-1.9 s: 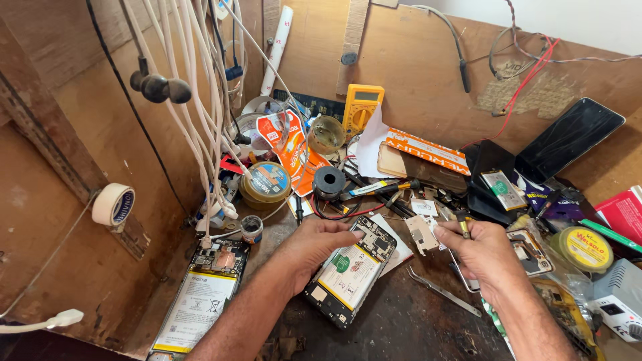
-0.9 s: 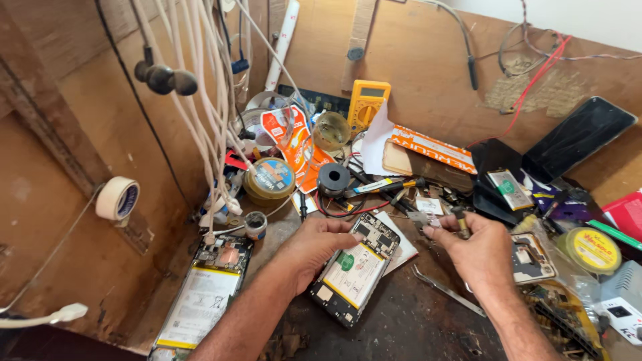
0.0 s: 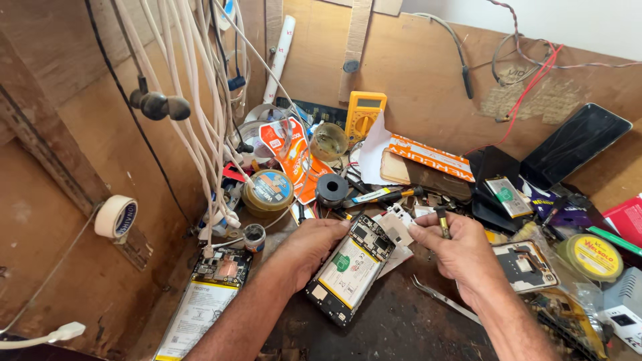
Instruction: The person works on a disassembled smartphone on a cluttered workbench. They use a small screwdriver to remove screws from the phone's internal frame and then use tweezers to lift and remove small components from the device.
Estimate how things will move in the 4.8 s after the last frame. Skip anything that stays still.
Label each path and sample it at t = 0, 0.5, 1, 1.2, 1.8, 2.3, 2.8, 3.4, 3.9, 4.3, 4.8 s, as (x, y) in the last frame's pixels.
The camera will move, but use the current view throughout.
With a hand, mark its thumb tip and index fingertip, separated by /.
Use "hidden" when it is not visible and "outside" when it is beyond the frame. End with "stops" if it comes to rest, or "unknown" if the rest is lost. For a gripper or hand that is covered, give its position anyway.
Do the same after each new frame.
small metal motherboard cover plate: (397, 225) (387, 230) (383, 231) (377, 234) (369, 235) stops
small yellow screwdriver with black cap: (444, 229) (436, 229) (432, 228) (425, 226) (417, 227) (415, 223) (411, 221) stops
left hand: (350, 225)/(360, 235) (358, 239)/(360, 234) (356, 245)/(360, 235) (356, 246)/(362, 231) (356, 246)/(360, 229) (356, 246)/(361, 229) (360, 237)/(361, 233) stops
right hand: (413, 229)/(418, 228) (403, 231)/(407, 229) (398, 231)/(403, 230) (393, 231)/(396, 230) (384, 233)/(388, 234) (385, 231)/(389, 233) (380, 232)/(387, 233) (379, 235)/(386, 236) stops

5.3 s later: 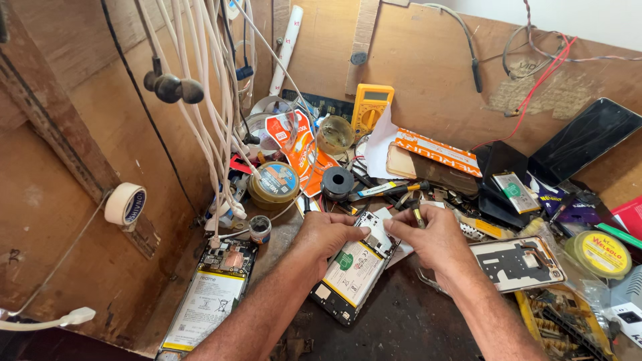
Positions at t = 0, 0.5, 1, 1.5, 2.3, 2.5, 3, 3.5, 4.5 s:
small yellow screwdriver with black cap: (418, 218) (404, 210) (408, 210) (412, 213) (418, 216) (429, 225) (429, 231) (419, 237) (422, 235)
right hand: (387, 225)/(393, 228) (376, 215)/(382, 220) (380, 217)/(386, 221) (380, 218)/(385, 225) (389, 218)/(391, 226) (398, 229)/(402, 236) (395, 237)/(401, 240) (381, 255)/(391, 242) (392, 234)/(396, 238)

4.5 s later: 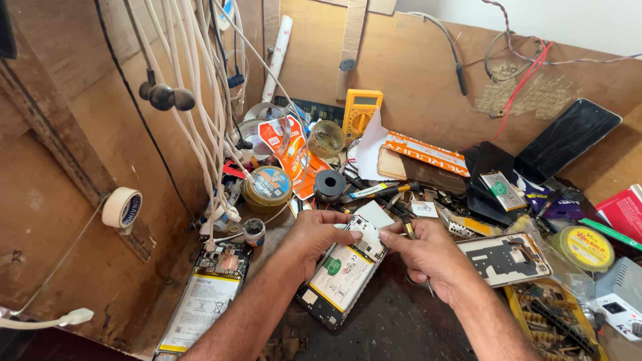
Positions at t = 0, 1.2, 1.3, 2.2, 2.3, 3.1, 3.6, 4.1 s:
opened smartphone with green battery sticker: (343, 274) (346, 234) (339, 222) (345, 258) (346, 256) stops
small metal motherboard cover plate: (368, 238) (374, 211) (365, 202) (373, 240) (373, 239) (376, 233) stops
small yellow screwdriver with black cap: (411, 234) (431, 225) (419, 246) (509, 255) (518, 255) (531, 255) (529, 247) (538, 247)
left hand: (359, 237)/(356, 222) (357, 258)/(324, 188) (348, 249)/(313, 180) (354, 282)/(331, 213) (355, 281)/(331, 213) (388, 261)/(374, 220) (439, 234)/(441, 235) (443, 237)/(441, 233)
right hand: (382, 233)/(387, 238) (407, 218)/(401, 236) (396, 236)/(394, 230) (475, 245)/(476, 247) (485, 245)/(483, 248) (494, 249)/(499, 240) (495, 240)/(502, 241) (503, 239)/(511, 242)

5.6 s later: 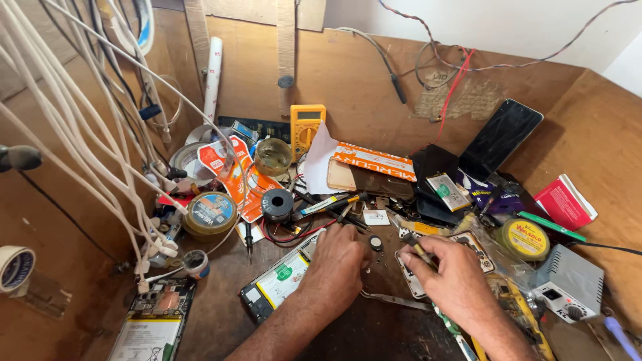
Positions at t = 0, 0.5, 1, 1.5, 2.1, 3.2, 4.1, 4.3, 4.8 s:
small yellow screwdriver with black cap: (425, 257) (387, 267) (405, 252) (408, 248) (405, 239) (380, 250) (348, 237) (358, 231) (348, 248)
white phone back frame with black inner patch: (446, 264) (446, 264) (457, 263) (467, 271) (470, 276) (460, 272) (453, 273) stops
left hand: (355, 268)/(364, 266) (336, 254)/(342, 231) (317, 294)/(301, 237) (317, 294)/(300, 239) (315, 290)/(299, 237) (315, 287)/(300, 237) (313, 238)/(317, 228) (299, 242)/(299, 228) (308, 285)/(289, 239)
right hand: (405, 257)/(413, 255) (372, 278)/(379, 271) (386, 262)/(395, 257) (392, 256)/(398, 249) (388, 248)/(393, 244) (373, 263)/(386, 258) (330, 243)/(340, 246) (342, 236)/(347, 241) (335, 253)/(342, 240)

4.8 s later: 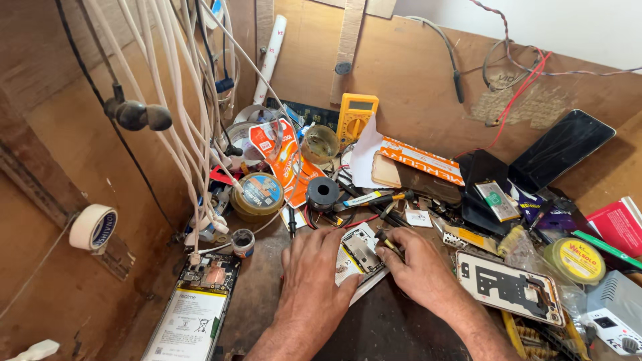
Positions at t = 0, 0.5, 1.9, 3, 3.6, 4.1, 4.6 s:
small yellow screwdriver with black cap: (392, 247) (396, 245) (414, 252) (415, 252) (391, 245) (394, 243) (399, 236)
right hand: (380, 250)/(386, 237) (382, 250)/(389, 242) (400, 256)/(408, 248) (403, 258)/(410, 251) (381, 250)/(386, 234) (381, 248)/(386, 239) (382, 242)/(393, 239)

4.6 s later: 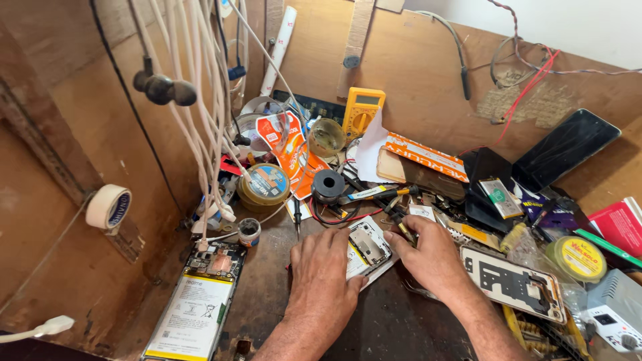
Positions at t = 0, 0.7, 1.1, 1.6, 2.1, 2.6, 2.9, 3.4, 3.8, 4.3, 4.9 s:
opened smartphone with green battery sticker: (346, 256) (349, 259) (353, 248) stops
small metal motherboard cover plate: (368, 243) (373, 244) (378, 236) stops
small yellow screwdriver with black cap: (406, 232) (437, 220) (437, 222) (433, 226) (432, 226) (430, 225) (428, 225) (417, 219) (418, 213) stops
left hand: (359, 282)/(348, 228) (368, 291)/(341, 225) (369, 270)/(347, 211) stops
right hand: (389, 237)/(400, 235) (427, 218)/(448, 197) (429, 220)/(460, 197) (426, 226)/(454, 201) (424, 226)/(451, 202) (423, 225)/(448, 201) (421, 224)/(445, 200) (408, 215)/(429, 201) (405, 216)/(412, 196) (400, 215)/(420, 197) (399, 220)/(418, 196)

